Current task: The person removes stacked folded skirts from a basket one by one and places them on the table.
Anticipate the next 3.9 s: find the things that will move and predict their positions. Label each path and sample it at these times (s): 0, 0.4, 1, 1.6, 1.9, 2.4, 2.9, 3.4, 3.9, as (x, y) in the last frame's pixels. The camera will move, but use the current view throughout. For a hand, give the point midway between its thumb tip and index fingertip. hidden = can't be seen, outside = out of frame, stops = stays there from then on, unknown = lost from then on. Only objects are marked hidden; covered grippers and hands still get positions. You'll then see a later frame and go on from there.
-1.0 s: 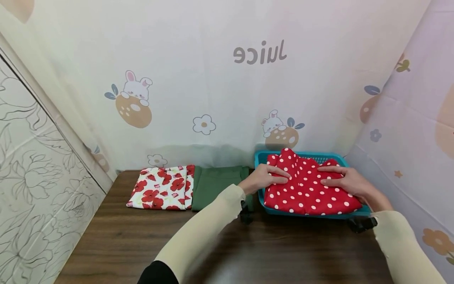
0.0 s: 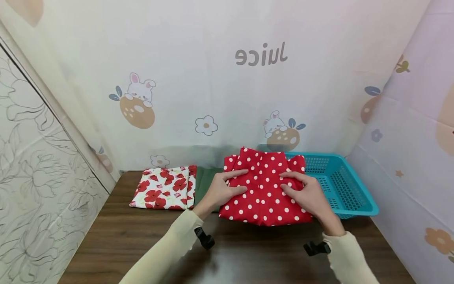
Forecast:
red polka-dot folded skirt: (265, 189) (251, 203) (232, 241) (225, 247) (223, 245) (226, 245) (225, 246) (225, 245) hidden
left hand: (254, 180) (237, 193) (217, 234) (212, 243) (210, 239) stops
right hand: (290, 183) (278, 197) (263, 236) (251, 242) (251, 240) (254, 239) stops

